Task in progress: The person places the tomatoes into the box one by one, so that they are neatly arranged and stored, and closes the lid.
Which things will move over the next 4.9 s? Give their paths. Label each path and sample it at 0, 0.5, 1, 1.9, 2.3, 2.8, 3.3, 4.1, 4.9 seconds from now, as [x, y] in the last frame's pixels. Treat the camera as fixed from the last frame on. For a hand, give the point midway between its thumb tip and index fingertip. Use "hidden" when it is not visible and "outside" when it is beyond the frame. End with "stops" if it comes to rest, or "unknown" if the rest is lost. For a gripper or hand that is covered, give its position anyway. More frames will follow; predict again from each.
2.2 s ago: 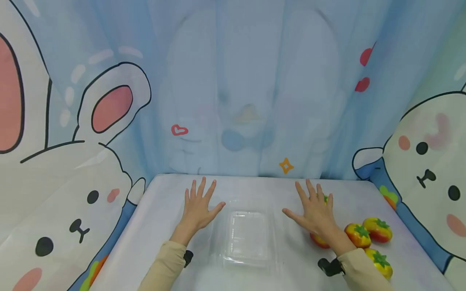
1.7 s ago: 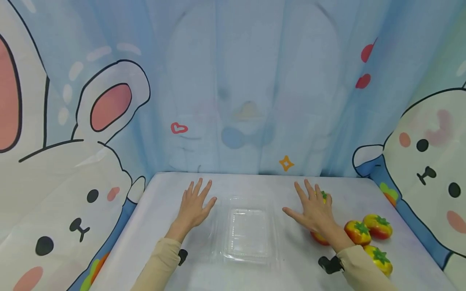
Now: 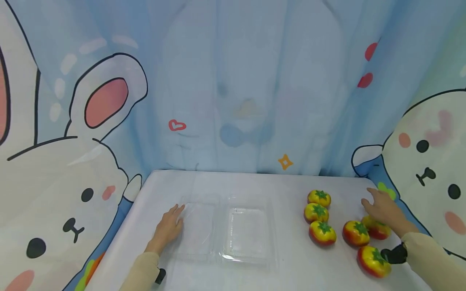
yellow-red tomato: [376, 229] [376, 229] [373, 225] [367, 213] [344, 201] [297, 192] [257, 198] [235, 208] [236, 207]

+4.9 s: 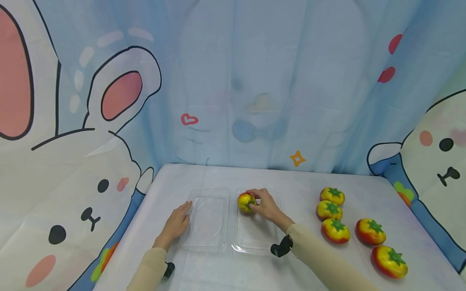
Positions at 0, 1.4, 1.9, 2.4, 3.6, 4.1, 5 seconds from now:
yellow-red tomato: [333, 196] [333, 196] [333, 196] hidden [301, 184] [267, 192] [255, 212]
right hand: [260, 197] [320, 178] [353, 186] unknown

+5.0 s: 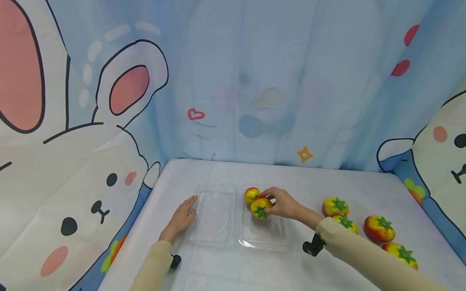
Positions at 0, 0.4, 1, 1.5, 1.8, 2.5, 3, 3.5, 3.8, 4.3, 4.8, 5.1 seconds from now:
yellow-red tomato: [261, 208] [260, 213] [256, 215] [255, 214] [258, 215] [255, 214] [256, 214] [256, 215] [255, 214] [258, 216] [254, 214] [254, 214]

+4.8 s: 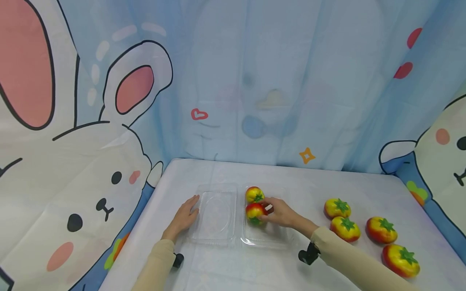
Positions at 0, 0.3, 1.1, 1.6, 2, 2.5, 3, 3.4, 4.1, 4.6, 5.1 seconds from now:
yellow-red tomato: [337, 209] [337, 209] [337, 209] [337, 209] [337, 209] [336, 209] [330, 200] [314, 192] [273, 210] [265, 218] [262, 226]
right hand: [270, 209] [270, 209] [301, 179] [348, 188] unknown

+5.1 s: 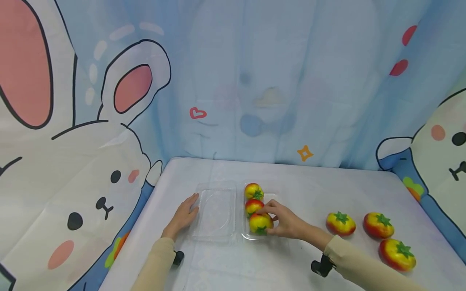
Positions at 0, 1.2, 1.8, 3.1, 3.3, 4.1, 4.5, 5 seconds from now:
yellow-red tomato: [379, 226] [379, 226] [379, 226] [379, 226] [379, 226] [370, 214] [336, 193] [285, 189]
right hand: [273, 221] [273, 223] [279, 214] [379, 206] [378, 209] [372, 200] [340, 182] [294, 179]

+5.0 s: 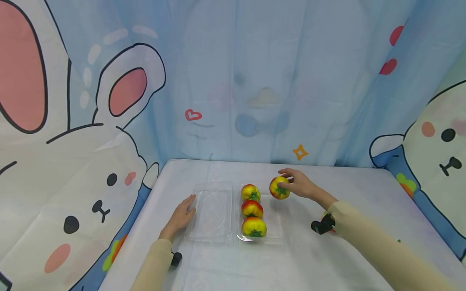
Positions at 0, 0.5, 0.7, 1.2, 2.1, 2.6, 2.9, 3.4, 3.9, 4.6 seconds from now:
yellow-red tomato: [280, 188] [269, 194] stops
yellow-red tomato: [336, 220] [336, 220] [336, 220] [336, 220] [336, 220] [338, 223] [338, 225] [326, 208] [304, 191] [275, 197]
right hand: [289, 178] [279, 186] [279, 187] [279, 190] [322, 200] [334, 214] [337, 217] [330, 199] [313, 183] [286, 189]

